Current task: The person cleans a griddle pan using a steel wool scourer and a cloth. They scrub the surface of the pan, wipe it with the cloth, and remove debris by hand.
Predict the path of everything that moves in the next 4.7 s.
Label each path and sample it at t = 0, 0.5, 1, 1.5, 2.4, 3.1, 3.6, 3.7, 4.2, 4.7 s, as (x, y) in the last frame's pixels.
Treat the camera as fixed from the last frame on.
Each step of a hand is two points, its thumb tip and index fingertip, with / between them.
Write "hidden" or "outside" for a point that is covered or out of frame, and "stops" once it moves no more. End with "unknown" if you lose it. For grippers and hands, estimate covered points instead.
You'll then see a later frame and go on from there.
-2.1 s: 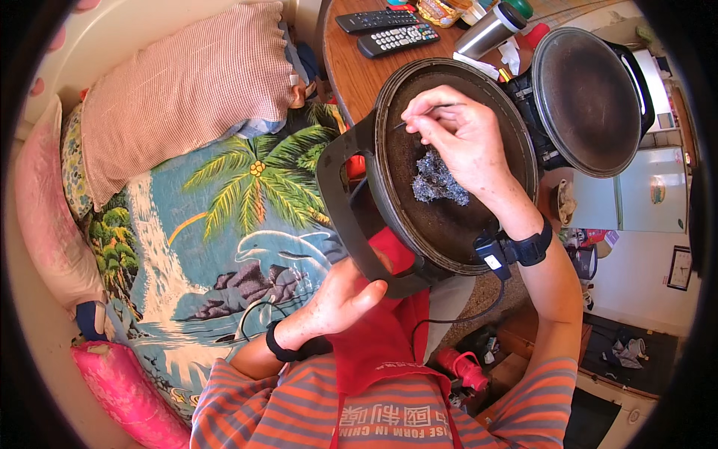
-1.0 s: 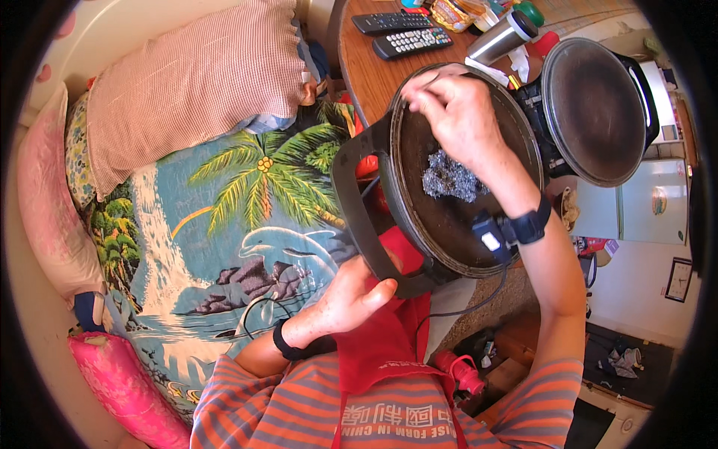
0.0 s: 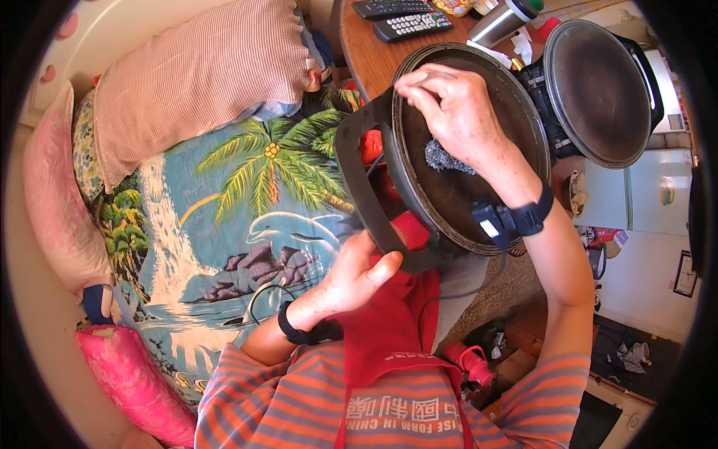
small metal spatula spoon: (427, 77) (458, 176) (474, 226) (492, 236) (468, 262) (520, 281) (557, 263) (565, 256) (573, 232) (563, 206)
left hand: (394, 256)/(394, 248) (394, 257)/(394, 250) (388, 246)/(392, 240) (390, 245)/(393, 238) (395, 244)/(395, 239) (385, 243)/(387, 236) (374, 237)/(383, 233) (370, 236)/(379, 231) (362, 233)/(371, 226) (345, 228)/(357, 225)
right hand: (412, 84)/(405, 81) (426, 189)/(423, 185) (436, 203)/(436, 202) (462, 225)/(460, 226) (458, 243)/(455, 236) (487, 258)/(489, 253) (521, 249)/(522, 244) (552, 249)/(551, 242) (558, 217)/(548, 208) (544, 196)/(543, 191)

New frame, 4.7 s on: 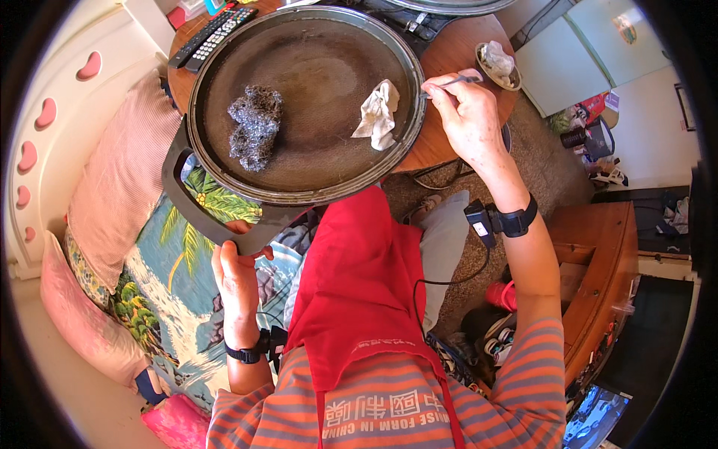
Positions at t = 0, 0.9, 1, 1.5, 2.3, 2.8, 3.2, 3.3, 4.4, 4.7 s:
small metal spatula spoon: (453, 82) (397, 77) (336, 84) (297, 108) stops
crumpled white cloth: (377, 114) (381, 117) (365, 137) (390, 94) (404, 63) (406, 115) (387, 174) (343, 196) (366, 80) (306, 37)
steel wool scourer: (255, 127) (255, 127) (255, 127) (255, 127) (255, 127) (255, 127) (255, 127) (255, 127) (404, 96) (393, 92)
left hand: (222, 236)/(245, 227) (242, 251)/(266, 240) (246, 252)/(271, 242) (244, 256)/(267, 243) (242, 248)/(267, 236) (248, 253)/(268, 241) (253, 250)/(271, 237) (255, 251)/(275, 239) (256, 245)/(278, 236) (255, 240)/(276, 229)
right hand: (432, 88)/(428, 83) (413, 96)/(406, 103) (364, 111)/(368, 118) (395, 105)/(391, 102) (406, 57)/(413, 54) (426, 129)/(415, 126) (412, 144)/(409, 144) (380, 183)/(372, 181) (383, 66)/(385, 67) (326, 30)/(329, 32)

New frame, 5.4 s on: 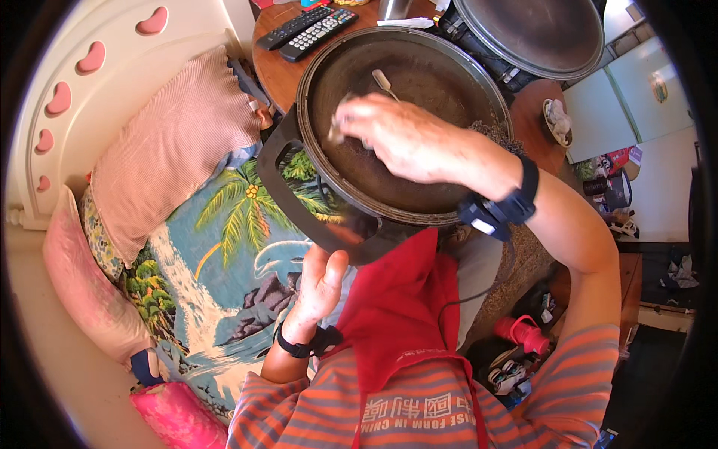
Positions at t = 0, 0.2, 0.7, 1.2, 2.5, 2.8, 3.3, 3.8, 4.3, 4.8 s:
crumpled white cloth: (340, 129) (417, 173) (441, 172) (455, 139) (361, 147) (380, 154) (362, 145) (349, 149) (432, 212) (398, 204)
left hand: (339, 253)/(353, 242) (346, 251)/(358, 241) (339, 251)/(354, 243) (336, 250)/(352, 241) (350, 251)/(359, 243) (358, 256)/(369, 244) (363, 252)/(371, 243) (362, 250)/(372, 241) (366, 252)/(375, 243) (357, 246)/(368, 236)
right hand: (372, 134)/(352, 126) (433, 174)/(413, 174) (454, 202)/(444, 175) (468, 162)/(464, 138) (377, 173)/(373, 144) (397, 196)/(377, 166) (393, 186)/(362, 152) (354, 148)/(355, 146) (449, 224)/(445, 214) (412, 215)/(413, 210)

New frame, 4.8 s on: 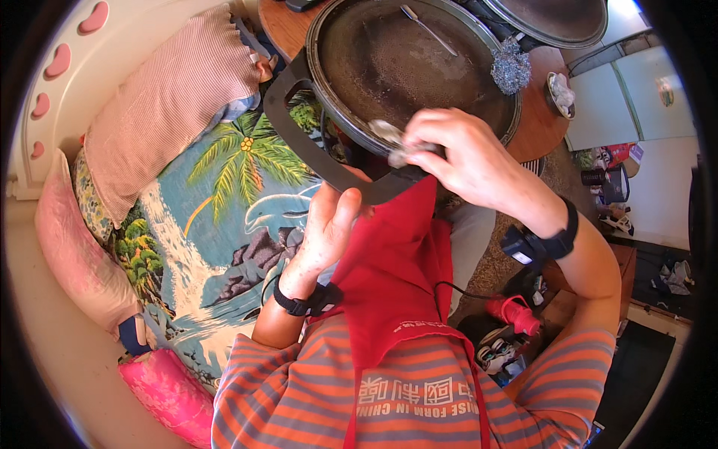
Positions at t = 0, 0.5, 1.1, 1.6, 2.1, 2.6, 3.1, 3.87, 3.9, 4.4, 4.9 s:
crumpled white cloth: (396, 144) (457, 146) (427, 142) (411, 139) (444, 131) (483, 110) (480, 91) (467, 67) (464, 76) (467, 74) (468, 82)
left hand: (352, 186)/(363, 180) (342, 186)/(353, 182) (320, 166)/(347, 174) (314, 158)/(340, 172) (312, 154)/(338, 165) (295, 155)/(320, 165) (338, 175)/(336, 148) (341, 167)/(306, 164) (340, 168)/(304, 166) (353, 179)/(308, 179) (358, 183)/(315, 182)
right hand: (410, 155)/(411, 151) (469, 156)/(471, 137) (445, 156)/(451, 156) (421, 162)/(437, 156) (452, 150)/(468, 145) (496, 129)/(502, 124) (485, 127)/(496, 113) (490, 95)/(495, 93) (487, 107)/(494, 105) (504, 87)/(503, 86) (501, 93)/(503, 89)

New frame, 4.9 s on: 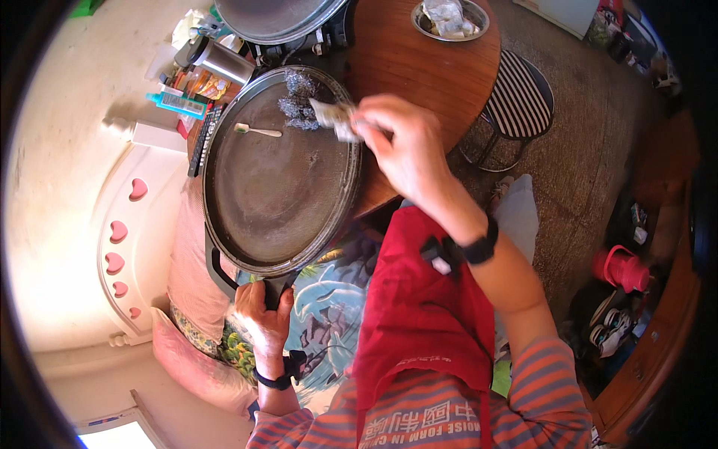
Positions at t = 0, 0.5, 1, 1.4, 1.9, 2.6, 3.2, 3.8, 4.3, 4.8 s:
small metal spatula spoon: (258, 130) (258, 130) (258, 130) (258, 130) (258, 130) (258, 130) (258, 130) (264, 123) (267, 140) (218, 110)
crumpled white cloth: (339, 119) (268, 215) (256, 215) stops
left hand: (293, 286)/(267, 299) (295, 286)/(268, 293) (283, 290)/(255, 292) (285, 293)/(258, 297) (288, 290)/(259, 294) (282, 292)/(254, 296) (282, 289)/(254, 295) (292, 287)/(265, 285) (291, 289)/(266, 287) (285, 284)/(260, 284)
right hand: (355, 110)/(354, 103) (277, 226)/(253, 209) (307, 55)/(303, 56) (309, 55)/(317, 58) (312, 49)/(313, 54) outside (472, 13)/(444, 1) (277, 125)/(279, 114) (283, 127)/(284, 121) (215, 106)/(217, 105)

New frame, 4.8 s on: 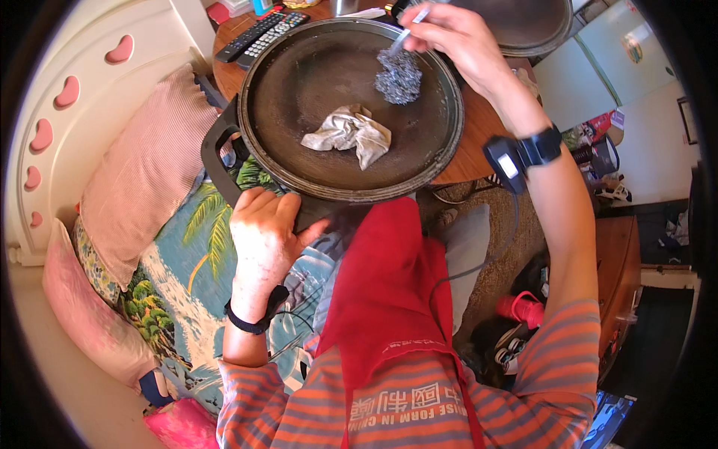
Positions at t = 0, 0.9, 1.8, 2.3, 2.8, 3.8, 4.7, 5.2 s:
small metal spatula spoon: (408, 30) (493, 133) (496, 114) (482, 88) (484, 88) (469, 180) (490, 96) (482, 82)
left hand: (332, 227)/(295, 219) (301, 213)/(257, 203) (308, 221)/(248, 217) (305, 223)/(252, 213) (313, 222)/(258, 212) (311, 214)/(265, 208) (320, 225)/(262, 221) (321, 225)/(263, 218)
right hand: (396, 22)/(387, 21) (475, 125)/(469, 117) (483, 97)/(465, 94) (470, 76)/(451, 79) (474, 83)/(456, 98) (454, 142)/(442, 172) (463, 88)/(455, 90) (460, 78)/(452, 85)

